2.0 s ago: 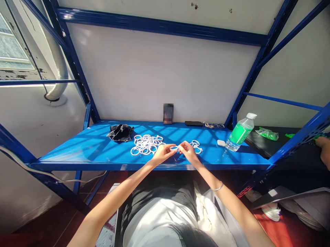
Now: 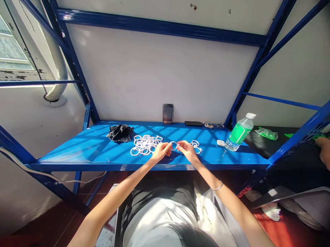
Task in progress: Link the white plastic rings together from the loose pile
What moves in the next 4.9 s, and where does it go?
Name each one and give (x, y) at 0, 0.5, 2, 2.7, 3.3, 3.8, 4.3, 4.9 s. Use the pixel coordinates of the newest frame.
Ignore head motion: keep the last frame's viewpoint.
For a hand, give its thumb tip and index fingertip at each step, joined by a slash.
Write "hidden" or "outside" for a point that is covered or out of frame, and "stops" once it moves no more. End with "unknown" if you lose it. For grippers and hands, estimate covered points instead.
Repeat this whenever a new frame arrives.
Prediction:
left hand: (173, 143)/(172, 150) (173, 143)/(172, 151) (173, 143)/(172, 151) (173, 143)/(172, 151) (173, 144)/(174, 150) (179, 154)/(179, 145) stops
right hand: (177, 147)/(177, 144) (178, 146)/(178, 146) (179, 148)/(178, 151) (179, 148)/(176, 148) (178, 148)/(177, 146) (179, 148)/(177, 148) (178, 148)/(176, 147) (177, 148)/(177, 150)

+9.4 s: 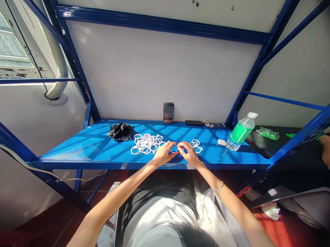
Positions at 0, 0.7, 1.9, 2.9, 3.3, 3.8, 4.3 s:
left hand: (177, 151)/(177, 144) (177, 150)/(176, 143) (177, 150)/(175, 149) (176, 150)/(174, 149) (175, 150)/(173, 151) (175, 151)/(173, 151) (175, 148)/(172, 154)

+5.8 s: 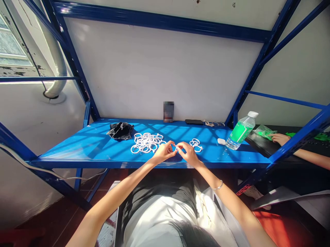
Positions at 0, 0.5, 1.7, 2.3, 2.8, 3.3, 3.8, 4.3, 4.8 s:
small bunch of white plastic rings: (196, 145) (196, 145) (190, 144) (178, 149) (179, 147) (177, 147) (179, 146) (182, 146) (182, 148)
left hand: (178, 151)/(176, 147) (177, 150)/(175, 141) (152, 136)/(149, 135) (172, 149)/(176, 145) (172, 148)/(173, 148) (172, 148)/(173, 148) (171, 147)/(172, 148) (173, 147)/(171, 148) (177, 147)/(174, 151)
right hand: (178, 148)/(176, 148) (179, 146)/(177, 146) (186, 144)/(186, 139) (176, 154)/(174, 143) (180, 150)/(177, 140) (180, 150)/(178, 149) (182, 147)/(180, 148) (183, 144)/(181, 144) (180, 149)/(176, 145)

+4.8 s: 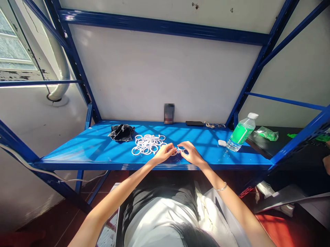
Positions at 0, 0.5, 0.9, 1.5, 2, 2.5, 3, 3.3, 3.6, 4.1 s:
left hand: (177, 148)/(175, 152) (176, 147)/(173, 151) (177, 147)/(174, 150) (179, 153)/(178, 144) (180, 153)/(178, 146) (180, 154)/(177, 146) stops

